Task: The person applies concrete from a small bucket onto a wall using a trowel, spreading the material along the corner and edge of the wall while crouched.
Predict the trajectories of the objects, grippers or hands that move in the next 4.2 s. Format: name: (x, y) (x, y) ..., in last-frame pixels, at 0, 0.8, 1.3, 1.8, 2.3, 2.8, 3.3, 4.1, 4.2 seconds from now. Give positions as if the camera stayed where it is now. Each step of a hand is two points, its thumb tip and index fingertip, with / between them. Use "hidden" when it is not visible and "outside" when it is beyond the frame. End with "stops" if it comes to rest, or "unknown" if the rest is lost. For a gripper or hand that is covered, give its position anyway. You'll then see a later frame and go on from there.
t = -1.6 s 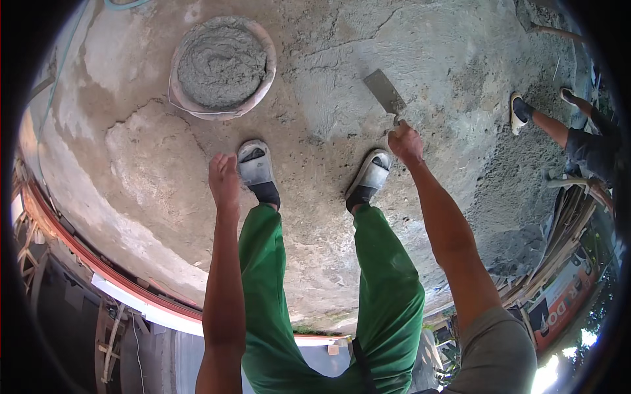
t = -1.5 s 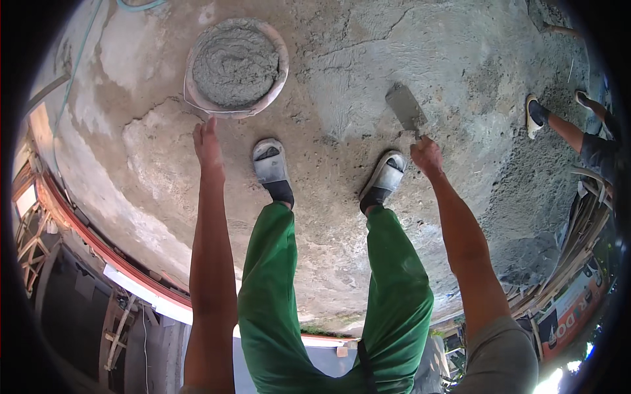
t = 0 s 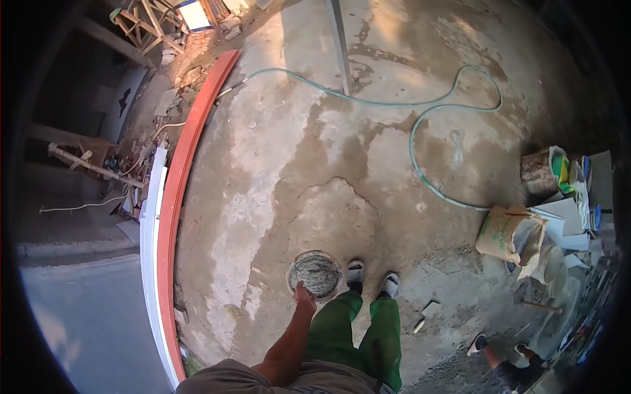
small bucket of wet concrete: (314, 275) (237, 269) (212, 218) (167, 159) (162, 124) (148, 128) (127, 122) (119, 98) (119, 98)
left hand: (301, 280)/(303, 286) (232, 298)/(242, 293) (216, 246)/(220, 242) (166, 186)/(171, 180) (160, 151)/(163, 148) (147, 144)/(149, 142) (128, 131)/(130, 132) (133, 96)/(135, 97) (132, 95)/(134, 96)
right hand: (418, 362)/(418, 363) (395, 84)/(402, 86) (308, 26)/(311, 27) (221, 14)/(225, 14) (215, 2)/(216, 2) (209, 12)/(209, 12) (169, 32)/(171, 31) (108, 102)/(109, 103) (107, 104)/(108, 104)

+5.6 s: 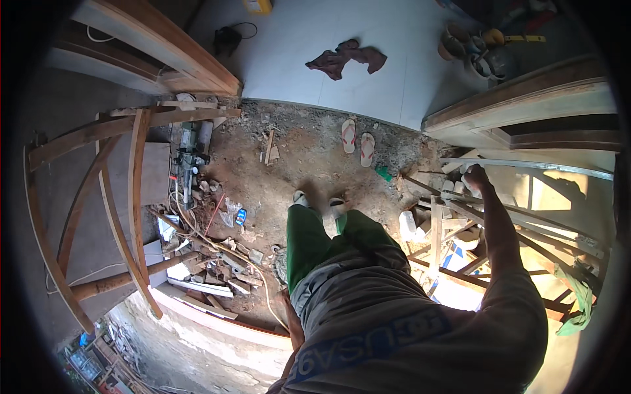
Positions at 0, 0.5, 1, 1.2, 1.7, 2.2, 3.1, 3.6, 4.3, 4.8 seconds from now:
small bucket of wet concrete: (281, 266) (264, 217) (231, 181) (226, 165) (233, 83) (279, 2) outside outside outside outside
left hand: (272, 293)/(278, 291) (242, 230)/(248, 230) (223, 199)/(228, 198) (205, 176)/(212, 179) (214, 76)/(220, 83) outside outside outside outside outside
right hand: (472, 171)/(475, 172) (469, 173)/(470, 175) (437, 102)/(437, 107) (436, 79)/(437, 83) (485, 59)/(486, 63) (464, 24)/(463, 28) (302, 54)/(294, 54) (295, 79)/(290, 76) (466, 9)/(470, 14) (445, 35)/(441, 37)

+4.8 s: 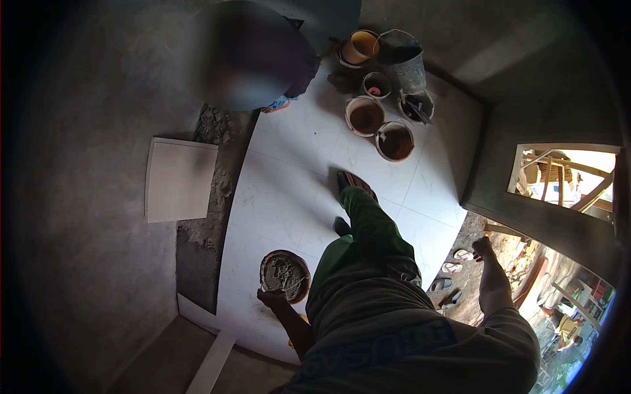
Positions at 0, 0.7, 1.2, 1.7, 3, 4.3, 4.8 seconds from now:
small bucket of wet concrete: (284, 277) (248, 153) (263, 44) outside outside outside outside
left hand: (265, 284)/(260, 285) (244, 168)/(228, 159) (241, 36)/(238, 47) outside outside outside outside
right hand: (472, 241)/(472, 245) (435, 137)/(436, 137) (418, 149)/(417, 151) outside outside outside outside

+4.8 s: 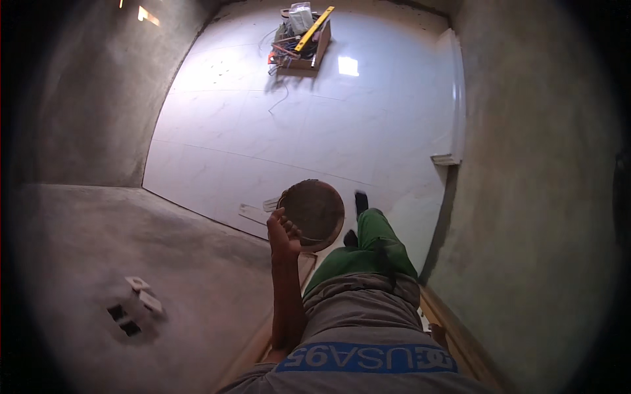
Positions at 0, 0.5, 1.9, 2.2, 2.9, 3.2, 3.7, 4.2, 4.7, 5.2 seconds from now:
small bucket of wet concrete: (311, 215) (231, 179) (165, 124) (178, 93) (178, 52) (200, 38) (220, 32) stops
left hand: (280, 208)/(279, 221) (201, 181)/(204, 188) (145, 129)/(146, 129) (152, 103)/(152, 103) (168, 46)/(167, 49) (193, 32)/(194, 36) (218, 25)/(216, 29) (217, 28)/(215, 31) (202, 41)/(204, 44) (208, 38)/(210, 40)
right hand: (430, 324)/(428, 325) (469, 155)/(468, 161) (236, 15)/(239, 15) (266, 12)/(269, 12) (241, 34)/(242, 37) (242, 34)/(243, 38) (178, 54)/(176, 57) (218, 28)/(218, 31) (224, 25)/(226, 22) (228, 21)/(230, 18)

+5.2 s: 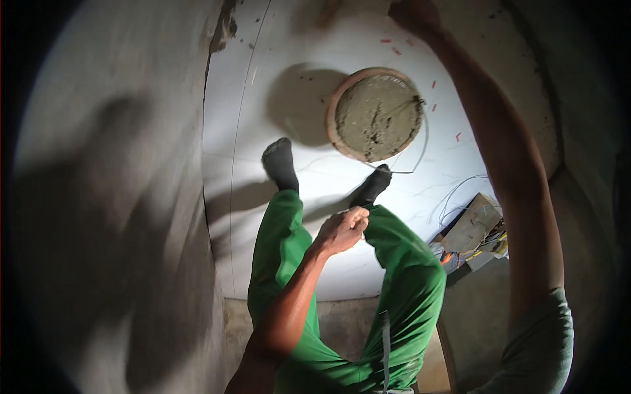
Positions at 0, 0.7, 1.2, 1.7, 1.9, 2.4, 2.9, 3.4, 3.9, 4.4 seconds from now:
pointed trowel with wooden handle: hidden (322, 13) (446, 136) (366, 136) (375, 142) (298, 123) (307, 142) (356, 135) (281, 123) (257, 123)
left hand: (363, 219)/(362, 213) (376, 204)/(374, 195) (365, 170)/(351, 139) (283, 248)/(274, 234) (269, 310)/(244, 297) (235, 297)/(219, 288) (228, 291)/(215, 283) (232, 288)/(219, 280) stops
right hand: outside outside (441, 165)/(445, 162) (370, 160)/(370, 159) (373, 172)/(374, 170) (279, 156)/(285, 152) (288, 170)/(299, 164) (351, 151)/(345, 159) (260, 151)/(266, 151) (254, 142)/(254, 146)

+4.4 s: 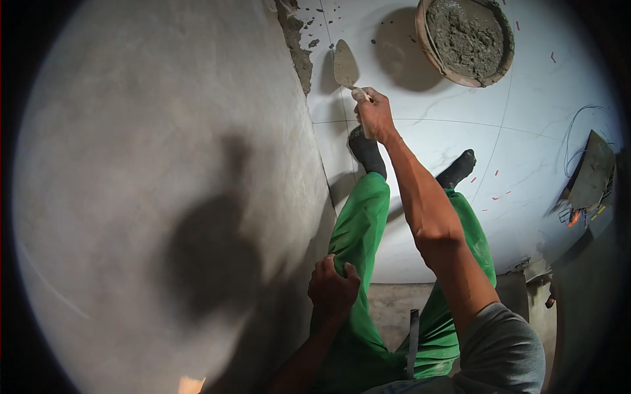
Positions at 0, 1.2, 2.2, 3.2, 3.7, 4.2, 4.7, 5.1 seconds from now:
pointed trowel with wooden handle: (348, 72) (305, 61) (421, 57) (319, 32) (307, 40) (308, 64) (492, 72) (461, 57)
right hand: (352, 92)/(354, 98) (314, 68)/(311, 82) (429, 93)/(433, 95) (324, 54)/(333, 53) (319, 45)/(312, 58) (319, 70)/(315, 86) (481, 108)/(486, 110) (465, 80)/(465, 79)

